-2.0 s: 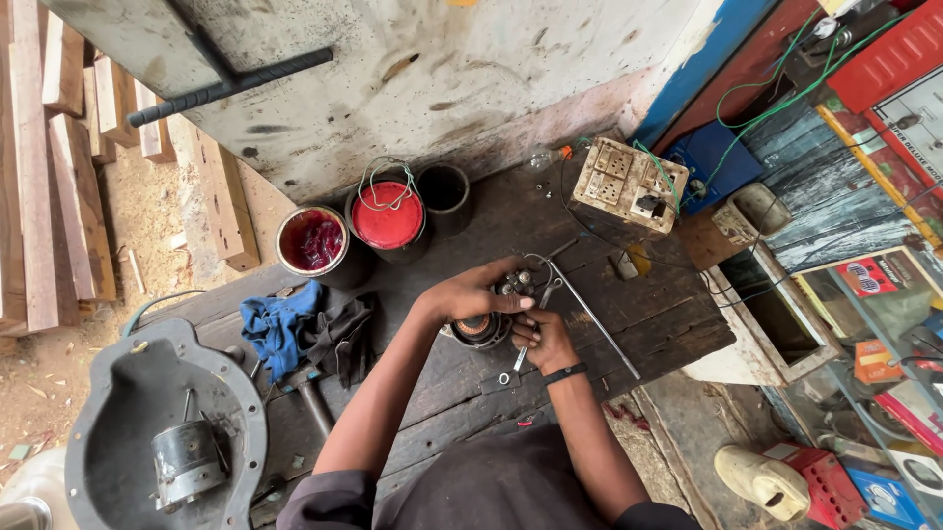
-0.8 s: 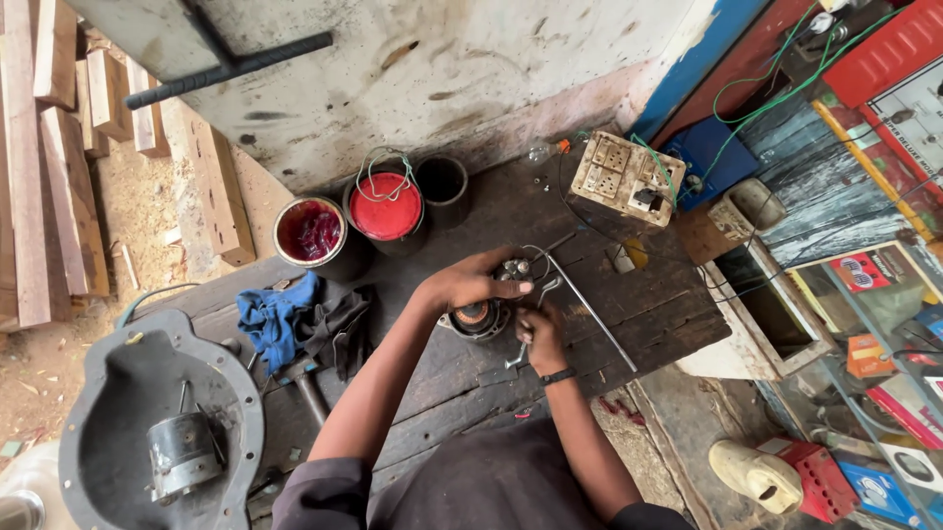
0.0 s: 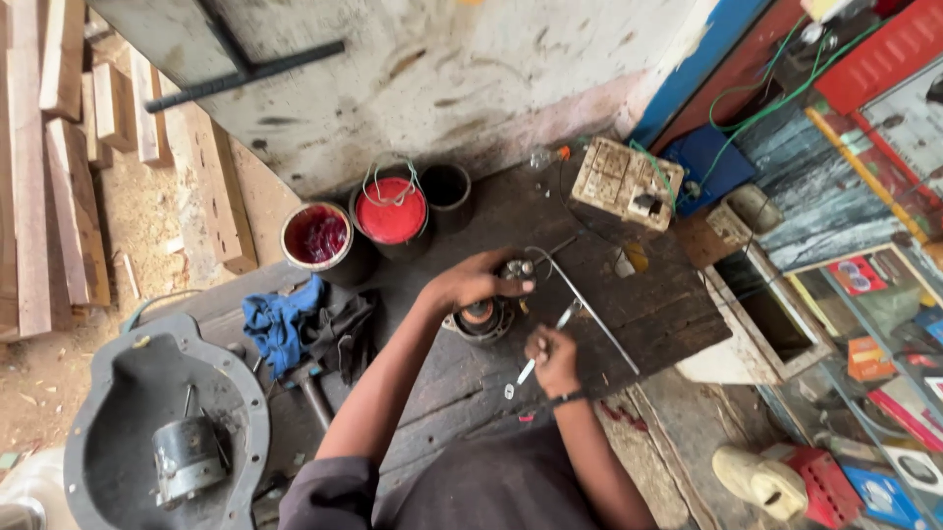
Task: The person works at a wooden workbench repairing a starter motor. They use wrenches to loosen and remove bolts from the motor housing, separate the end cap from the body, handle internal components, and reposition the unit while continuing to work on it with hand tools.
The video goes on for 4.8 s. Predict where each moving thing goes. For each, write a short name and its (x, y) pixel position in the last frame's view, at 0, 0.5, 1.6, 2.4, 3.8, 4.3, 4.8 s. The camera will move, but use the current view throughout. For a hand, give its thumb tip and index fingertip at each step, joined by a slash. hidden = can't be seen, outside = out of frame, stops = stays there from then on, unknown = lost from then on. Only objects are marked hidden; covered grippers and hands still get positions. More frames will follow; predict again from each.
silver ring wrench: (542, 349) (535, 342) (532, 323) (547, 327) stops
right hand: (542, 330)/(532, 324) (532, 334)/(533, 298) (528, 296)/(527, 305) (519, 306)/(527, 308) (524, 307)/(526, 300) (520, 306)/(526, 309) (522, 310)/(526, 300)

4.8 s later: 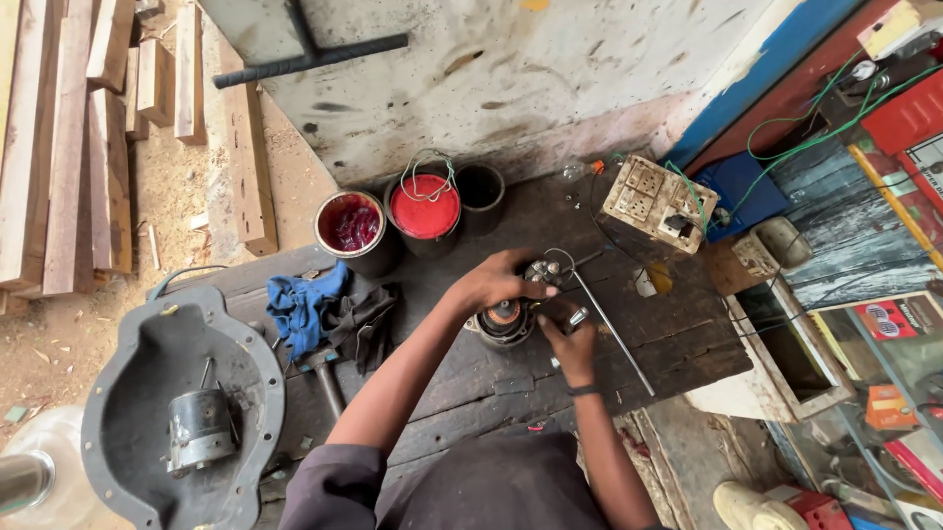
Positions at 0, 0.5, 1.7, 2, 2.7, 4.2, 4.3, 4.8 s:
silver ring wrench: (570, 330) (583, 371) (617, 284) (617, 278) (609, 300) (555, 341) stops
left hand: (550, 295)/(541, 261) (546, 300)/(553, 262) (556, 312)/(565, 272) stops
right hand: (545, 315)/(549, 305) (575, 343)/(568, 344) (570, 293)/(571, 288) (568, 295)/(576, 295) (561, 318)/(563, 311) (552, 319)/(548, 311) (552, 319)/(548, 317) (546, 319)/(548, 308)

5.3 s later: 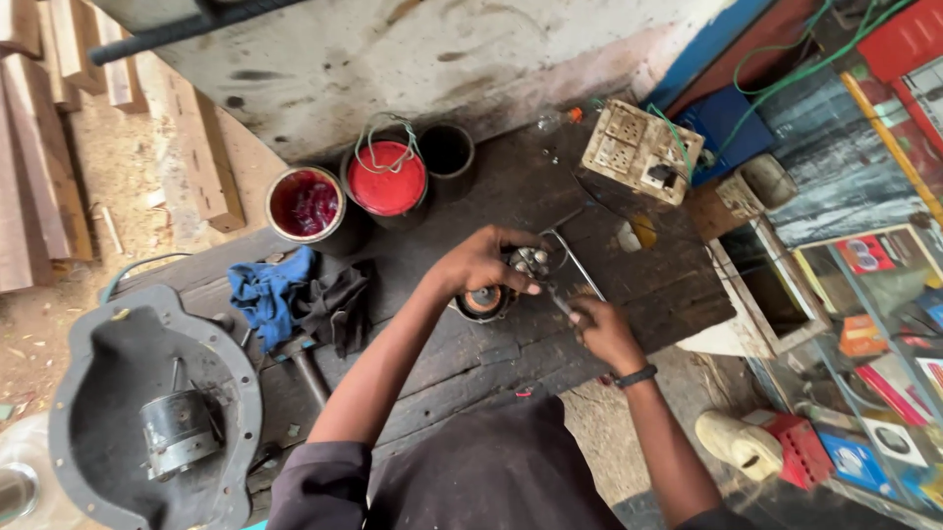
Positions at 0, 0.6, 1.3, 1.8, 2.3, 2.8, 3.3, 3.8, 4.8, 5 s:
silver ring wrench: (567, 309) (587, 278) (576, 265) (546, 324) (521, 351) (533, 333) (536, 319) stops
starter motor: (497, 287) (486, 285) (491, 285) (496, 288) (493, 284) (489, 288) (493, 286) (492, 285) (487, 304) (487, 305)
right hand: (570, 317)/(566, 306) (560, 280)/(557, 274) (553, 280)/(552, 273) (534, 314)/(531, 318) (534, 322)/(531, 321) (532, 287)/(530, 287) (530, 286)/(530, 284) (528, 293)/(529, 282) (530, 296)/(525, 289) (529, 296)/(526, 290)

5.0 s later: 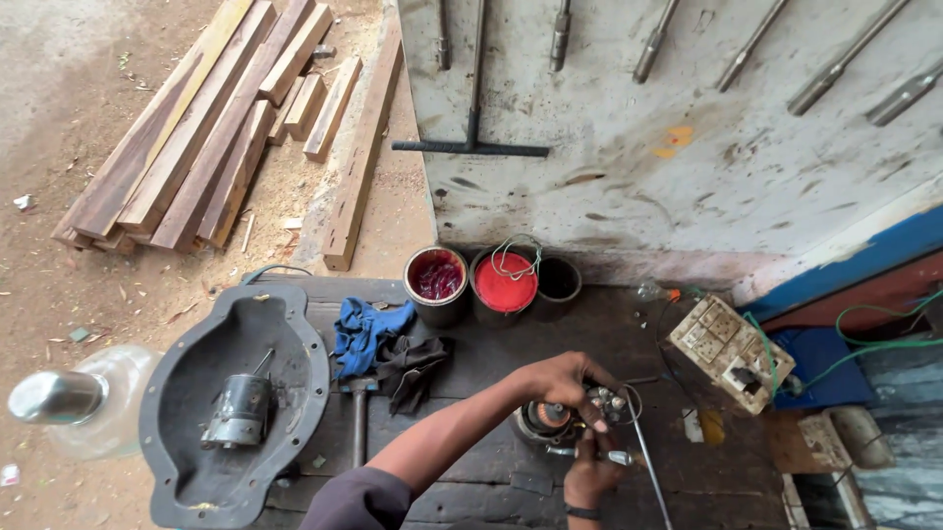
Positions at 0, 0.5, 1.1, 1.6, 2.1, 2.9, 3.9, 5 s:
silver ring wrench: (592, 455) (606, 453) (598, 448) (594, 452) (597, 455) (586, 458) (588, 501) (518, 514)
left hand: (599, 430)/(620, 398) (598, 429)/(621, 398) (599, 431)/(621, 399) (600, 419)/(623, 389) (600, 421)/(623, 391) (597, 417)/(621, 387) (551, 363)/(560, 345) (369, 525)/(366, 514)
right hand: (589, 430)/(588, 423) (588, 430)/(592, 417) (582, 432)/(592, 428) (583, 428)/(585, 428) (592, 421)/(585, 422) (599, 423)/(590, 427) (572, 464)/(573, 460) (501, 508)/(509, 495)

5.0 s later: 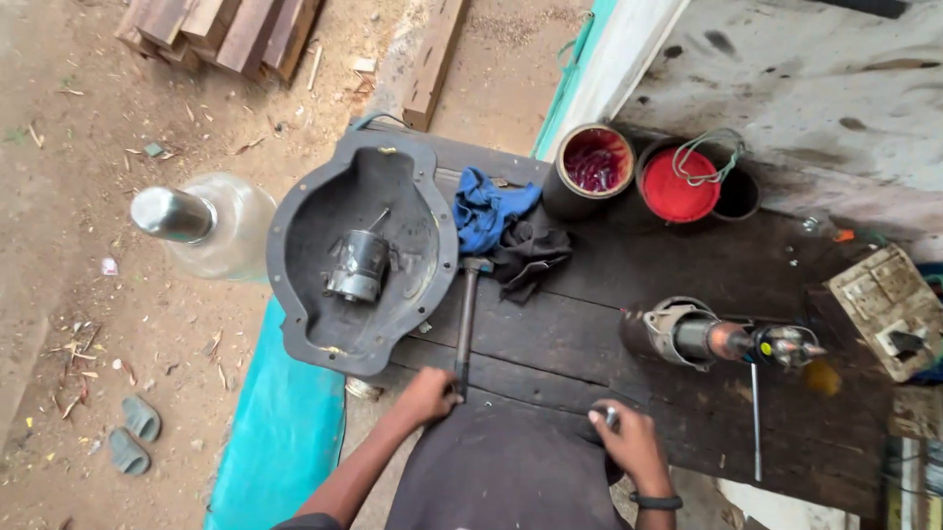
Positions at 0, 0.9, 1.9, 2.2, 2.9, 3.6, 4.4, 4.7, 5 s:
silver ring wrench: (610, 420) (610, 454) (832, 382) (806, 350) (815, 359) (845, 413) (718, 383) (718, 357) (712, 375)
starter motor: (722, 339) (722, 339) (752, 334) (738, 336) (731, 337) (725, 335) (721, 336) stops
left hand: (456, 393)/(452, 383) (487, 403)/(489, 397) (730, 356)/(718, 289) (711, 355)/(715, 308) (697, 357)/(713, 315) (707, 375)/(710, 303) (703, 361)/(700, 306) stops
right hand: (594, 411)/(601, 400) (587, 449)/(589, 442) (787, 360)/(852, 323) (752, 350)/(799, 309) (748, 353)/(782, 320) (786, 377)/(802, 354) (702, 377)/(704, 377) (697, 349)/(697, 349) (701, 367)/(699, 371)

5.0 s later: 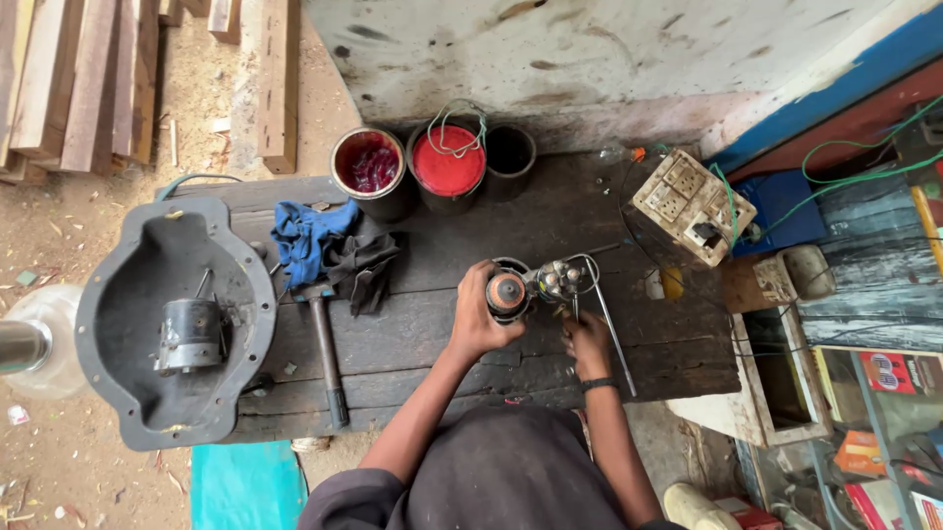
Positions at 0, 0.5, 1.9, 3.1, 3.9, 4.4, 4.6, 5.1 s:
silver ring wrench: (575, 319) (574, 354) (605, 318) hidden (539, 320) (536, 308) (526, 314) (541, 313)
left hand: (518, 316)/(496, 268) (523, 313)/(501, 265) (521, 311)/(502, 263) (521, 306)/(511, 270) (524, 296)/(512, 271) (516, 289)/(513, 267) (517, 293)/(514, 264) (529, 293)/(527, 272)
right hand: (563, 315)/(563, 320) (576, 361)/(568, 342) (598, 321)/(593, 314) (533, 296)/(560, 266) (540, 295)/(578, 270) (530, 289)/(563, 263) (528, 295)/(563, 272) (539, 296)/(575, 272)

